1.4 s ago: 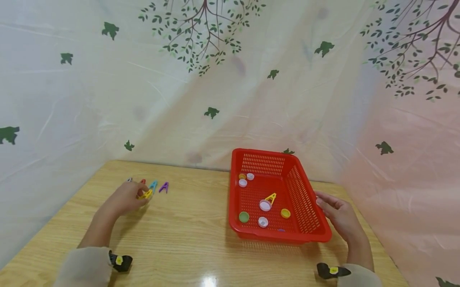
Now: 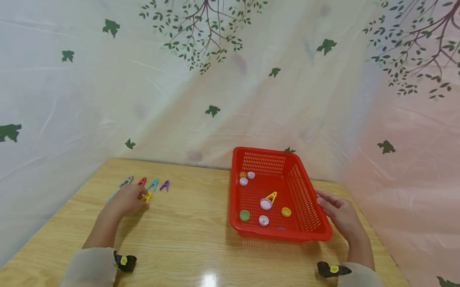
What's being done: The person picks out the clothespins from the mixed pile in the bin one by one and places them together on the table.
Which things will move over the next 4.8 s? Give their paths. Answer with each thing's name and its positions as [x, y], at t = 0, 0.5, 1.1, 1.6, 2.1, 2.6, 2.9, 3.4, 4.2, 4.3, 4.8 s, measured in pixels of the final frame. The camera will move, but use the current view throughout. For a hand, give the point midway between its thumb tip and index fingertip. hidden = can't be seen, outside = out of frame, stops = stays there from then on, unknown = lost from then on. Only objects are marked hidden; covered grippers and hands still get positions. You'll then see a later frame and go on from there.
left hand: [149, 200] [149, 200] [155, 193] [169, 179] [194, 168] [216, 163] [229, 166] [245, 174] [270, 194] [271, 194] [274, 198]

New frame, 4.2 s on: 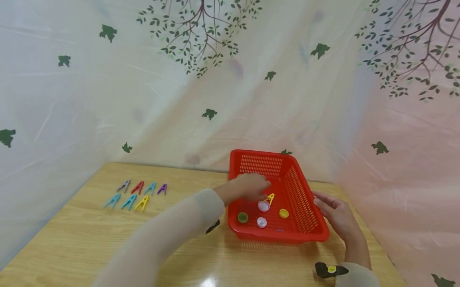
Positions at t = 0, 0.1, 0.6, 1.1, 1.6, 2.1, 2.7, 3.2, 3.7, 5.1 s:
yellow clothespin: [270, 199] [270, 199] [270, 199] [269, 199] [267, 196] [264, 195] hidden hidden hidden [269, 188]
left hand: [267, 196] [268, 196] [271, 200] [271, 207] [268, 206] [266, 204] [260, 202] [259, 202] [258, 203] [272, 192]

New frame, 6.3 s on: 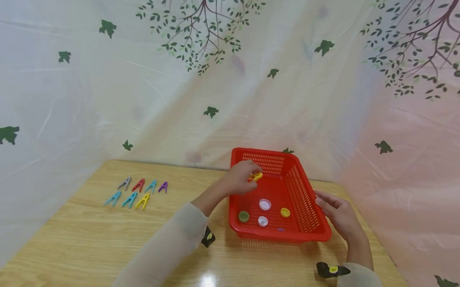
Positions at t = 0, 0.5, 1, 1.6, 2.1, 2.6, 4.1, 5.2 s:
yellow clothespin: [255, 177] [240, 176] [226, 179] [208, 179] [191, 184] [181, 186] [164, 199] hidden
left hand: [259, 179] [245, 177] [231, 179] [211, 180] [195, 185] [186, 185] [168, 203] unknown

